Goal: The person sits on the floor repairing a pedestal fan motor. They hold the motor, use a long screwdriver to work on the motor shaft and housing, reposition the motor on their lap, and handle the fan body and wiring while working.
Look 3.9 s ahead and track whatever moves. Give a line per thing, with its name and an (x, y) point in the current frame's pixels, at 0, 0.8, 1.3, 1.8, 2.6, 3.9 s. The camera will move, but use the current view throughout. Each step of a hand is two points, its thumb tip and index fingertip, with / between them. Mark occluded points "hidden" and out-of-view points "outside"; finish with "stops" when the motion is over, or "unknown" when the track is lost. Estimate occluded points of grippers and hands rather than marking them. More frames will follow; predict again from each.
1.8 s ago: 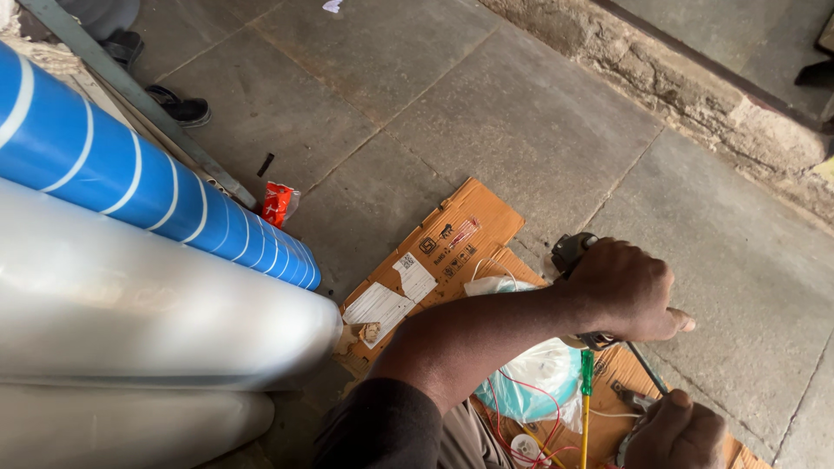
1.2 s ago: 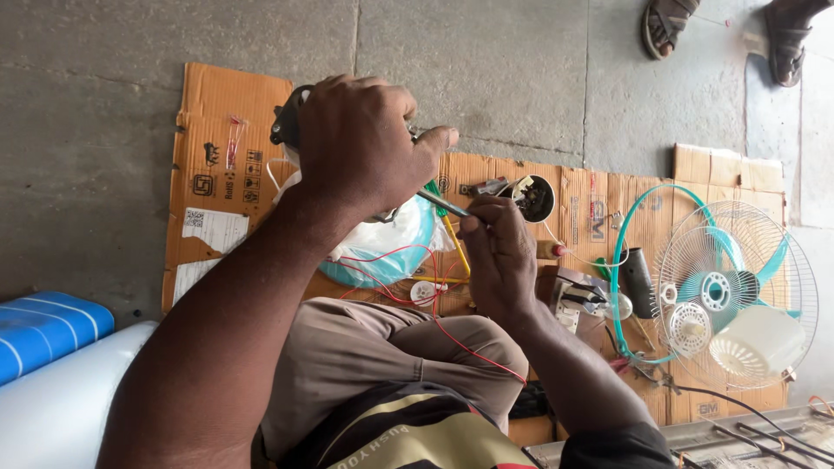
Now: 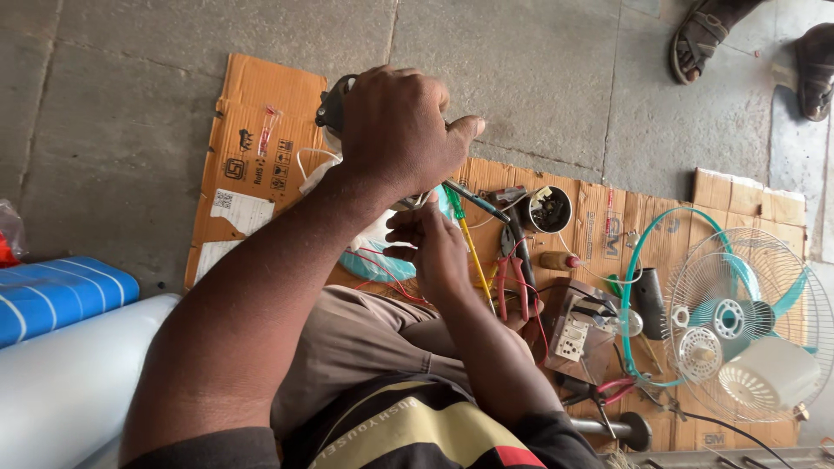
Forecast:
grey metal fan motor with shaft: (388, 143) (375, 147) (371, 147) (380, 152) (401, 180) (386, 177)
left hand: (477, 126)/(432, 125) (461, 133)/(427, 119) (451, 132)/(419, 118) (453, 77)/(398, 132) (375, 138)/(384, 118) (367, 264)/(315, 162)
right hand: (428, 178)/(386, 202) (372, 190)/(340, 188) (372, 224)/(359, 181) (426, 238)/(425, 227) (472, 249)/(468, 246) (468, 249)/(464, 248)

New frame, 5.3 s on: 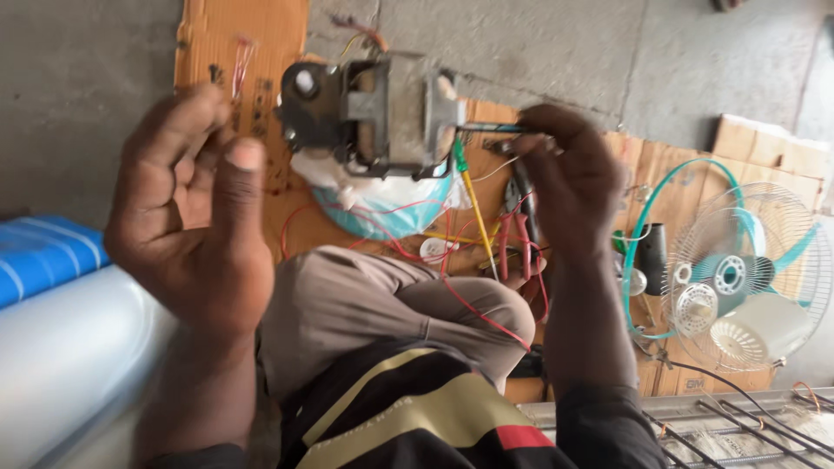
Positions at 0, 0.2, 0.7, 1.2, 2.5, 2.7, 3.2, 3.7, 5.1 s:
grey metal fan motor with shaft: (388, 115) (377, 109) (412, 64) (404, 55) (394, 83) (385, 80) (389, 78) (389, 75) (413, 68)
left hand: (261, 164)/(228, 129) (484, 94)/(459, 42) (506, 83)/(451, 66) (497, 70)/(450, 43) (494, 97)/(443, 77) (488, 94)/(446, 55) (491, 89)/(448, 59) (493, 88)/(454, 55) (482, 61)/(458, 65)
right hand: (522, 144)/(537, 120) (514, 163)/(529, 135) (502, 188)/(495, 157) (493, 125)/(473, 170) (482, 195)/(465, 198) (488, 182)/(468, 169) (502, 156)/(496, 224) (470, 181)/(465, 186) (519, 152)/(503, 190)

